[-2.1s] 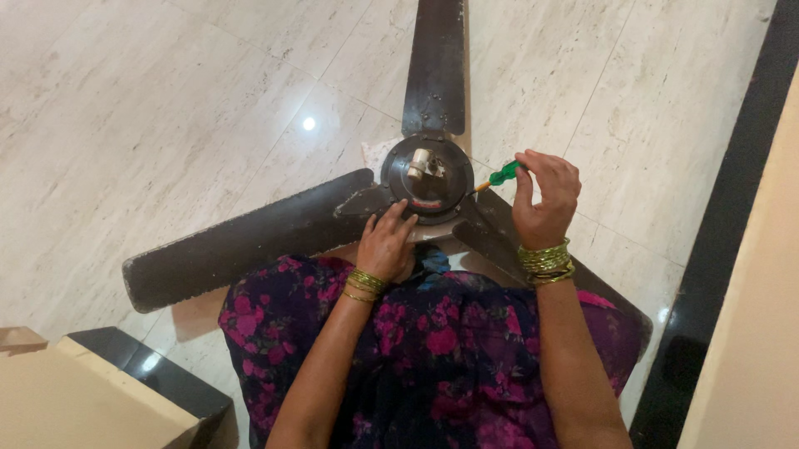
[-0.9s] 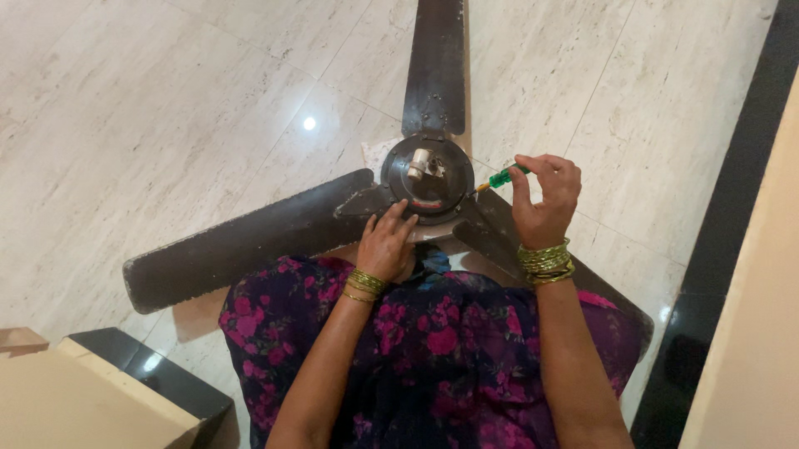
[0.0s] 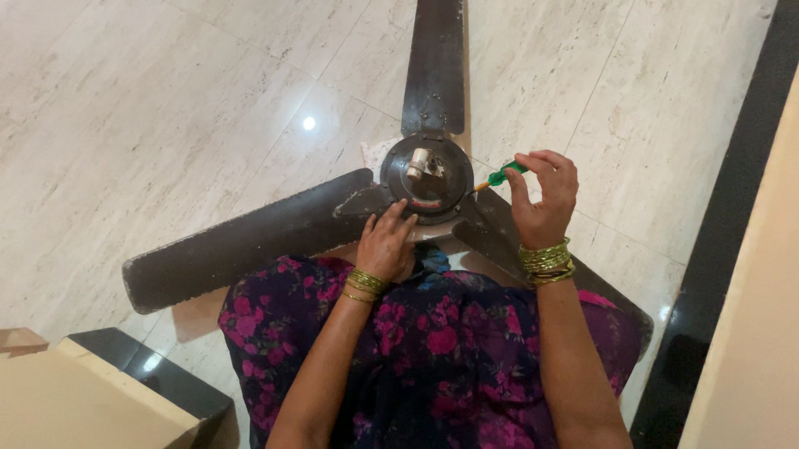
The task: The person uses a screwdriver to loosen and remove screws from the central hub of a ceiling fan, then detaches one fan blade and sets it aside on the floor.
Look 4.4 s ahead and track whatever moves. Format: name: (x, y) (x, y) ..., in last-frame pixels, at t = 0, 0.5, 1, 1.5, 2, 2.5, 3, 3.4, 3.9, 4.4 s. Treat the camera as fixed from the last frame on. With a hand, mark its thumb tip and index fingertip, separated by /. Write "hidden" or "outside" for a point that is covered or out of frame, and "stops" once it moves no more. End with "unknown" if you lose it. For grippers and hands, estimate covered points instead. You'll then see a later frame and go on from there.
green-handled screwdriver: (498, 177) (498, 176) (528, 178) hidden hidden hidden (492, 274) (499, 245) (511, 196) (502, 192)
blue patterned cloth: (431, 259) (431, 259) (431, 259) (431, 259) (431, 259) (413, 256) (382, 258) (378, 260) (372, 263) hidden
small metal screw: hidden hidden (471, 194) (471, 194) (465, 195) (450, 223) (436, 248) (426, 267) hidden hidden
left hand: (411, 243)/(415, 216) (410, 245)/(414, 217) (410, 245)/(415, 217) (409, 245)/(415, 218) (473, 310)/(467, 308) (427, 288)/(429, 281) (406, 273)/(403, 267) (420, 261)/(414, 254) (434, 272)/(433, 258) (426, 260)/(429, 224)
right hand: (511, 170)/(520, 158) (512, 170)/(522, 158) (557, 162)/(558, 146) (480, 193)/(487, 186) (468, 198)/(474, 193) (471, 192)/(472, 188) (428, 269)/(430, 263) (436, 229)/(441, 217) (534, 173)/(549, 150) (520, 163)/(528, 159)

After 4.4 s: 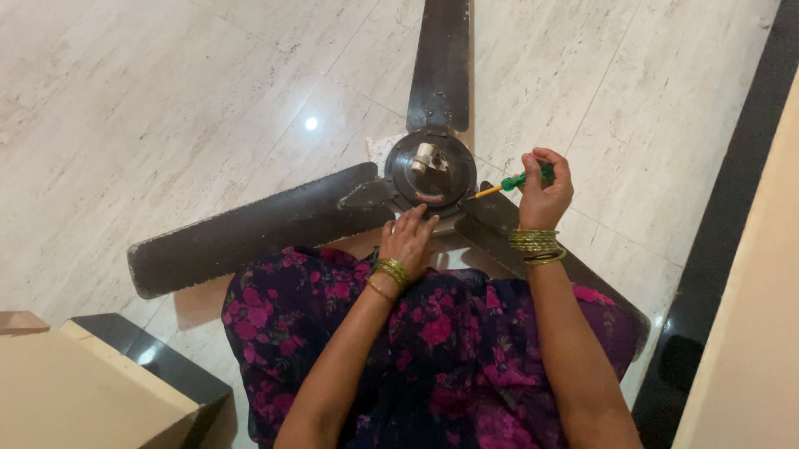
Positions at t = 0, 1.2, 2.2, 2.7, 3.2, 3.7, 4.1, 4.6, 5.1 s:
green-handled screwdriver: (509, 183) (505, 183) (493, 186) stops
right hand: (527, 155)/(535, 151) (508, 170)/(532, 145) (505, 169)/(510, 141) (494, 173)/(500, 153) (495, 178)/(499, 157) (495, 176)/(503, 161) (496, 176)/(500, 160) (499, 173)/(506, 161) (501, 170)/(506, 161)

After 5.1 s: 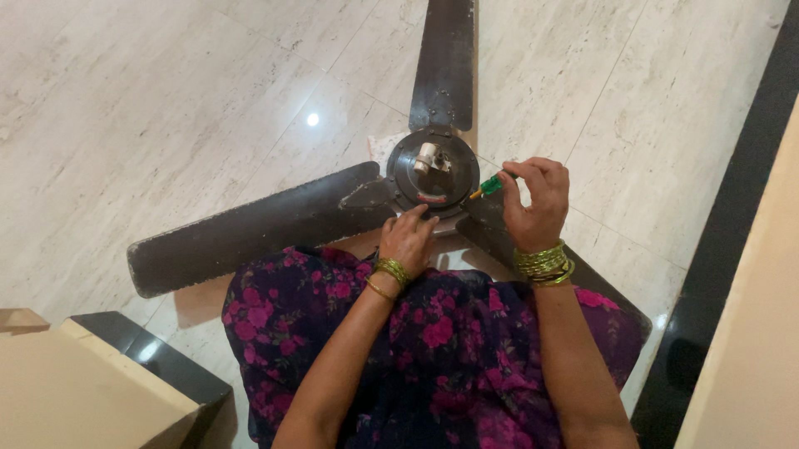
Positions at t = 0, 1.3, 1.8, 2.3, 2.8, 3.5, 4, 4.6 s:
left hand: (430, 239)/(435, 218) (433, 234)/(419, 193) stops

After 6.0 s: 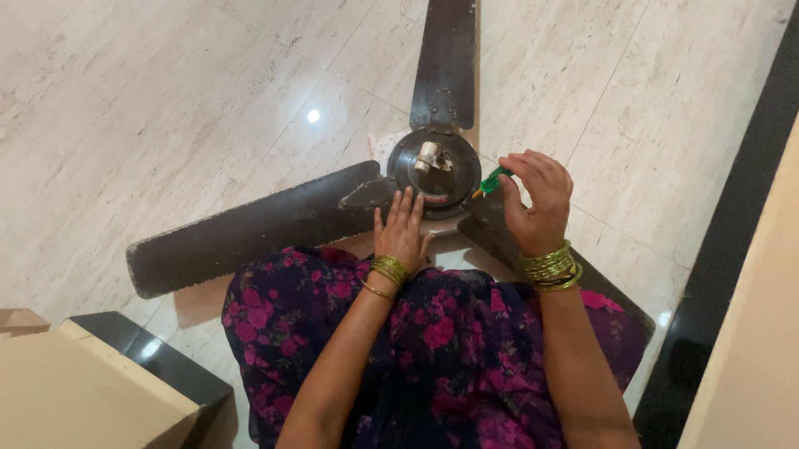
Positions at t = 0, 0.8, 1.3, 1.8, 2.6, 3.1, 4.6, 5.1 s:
green-handled screwdriver: (489, 183) (515, 184) (489, 196) (479, 201) (547, 264) (560, 233) (445, 199) (441, 188)
dark brown fan blade: (586, 277) (586, 277) (586, 277) (586, 277) (571, 275) (580, 256) (573, 249) (573, 249)
small metal screw: (464, 205) (450, 223) (443, 231) (444, 234) hidden hidden hidden hidden
left hand: (431, 236)/(420, 194) (430, 234)/(420, 194) (446, 244)/(444, 241) (445, 245)/(445, 243) (432, 273)/(425, 271) (433, 274)/(426, 274) (407, 230)/(418, 227) (394, 215)/(389, 196)
right hand: (503, 178)/(504, 162) (538, 166)/(542, 153) (521, 170)/(522, 157) (502, 179)/(500, 165) (470, 231)/(488, 212) (497, 188)/(519, 178) (463, 191)/(471, 157) (451, 190)/(466, 164)

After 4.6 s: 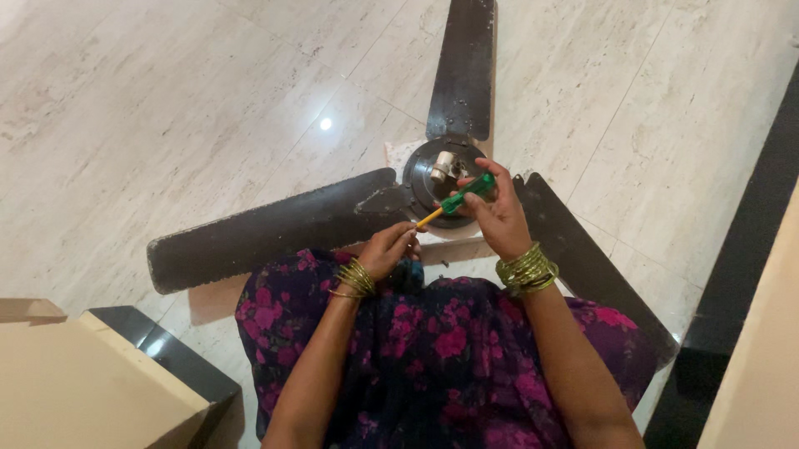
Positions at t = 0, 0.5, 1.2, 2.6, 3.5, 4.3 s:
green-handled screwdriver: (452, 203) (448, 193) (440, 194) (439, 194) (439, 194) (432, 193)
left hand: (413, 233)/(424, 231) (400, 218)/(395, 199) (407, 223)/(405, 202) stops
right hand: (470, 196)/(479, 162) (458, 195)/(474, 169) (450, 198)/(460, 172) (449, 198)/(458, 171) (448, 198)/(457, 172) (443, 188)/(450, 167)

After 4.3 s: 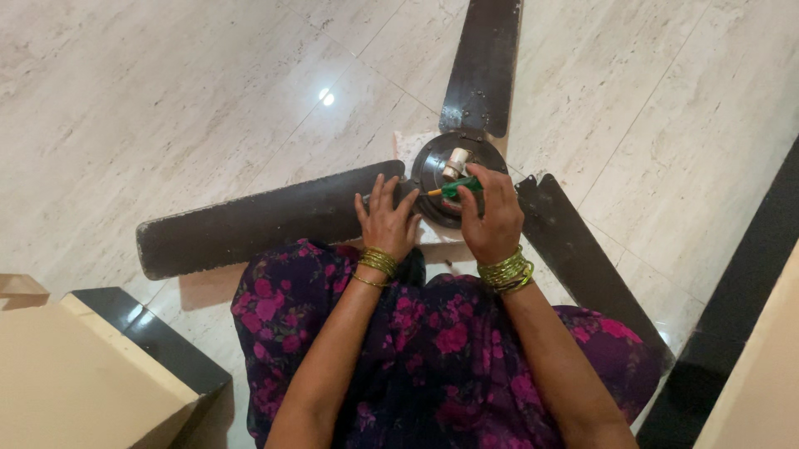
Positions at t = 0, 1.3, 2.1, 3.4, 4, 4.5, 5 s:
left hand: (418, 218)/(416, 193) (416, 212)/(421, 187) (403, 207)/(402, 179) (409, 212)/(408, 186) stops
right hand: (463, 185)/(472, 164) (444, 186)/(447, 157) (457, 181)/(464, 160) (456, 184)/(451, 168) (444, 190)/(449, 172) stops

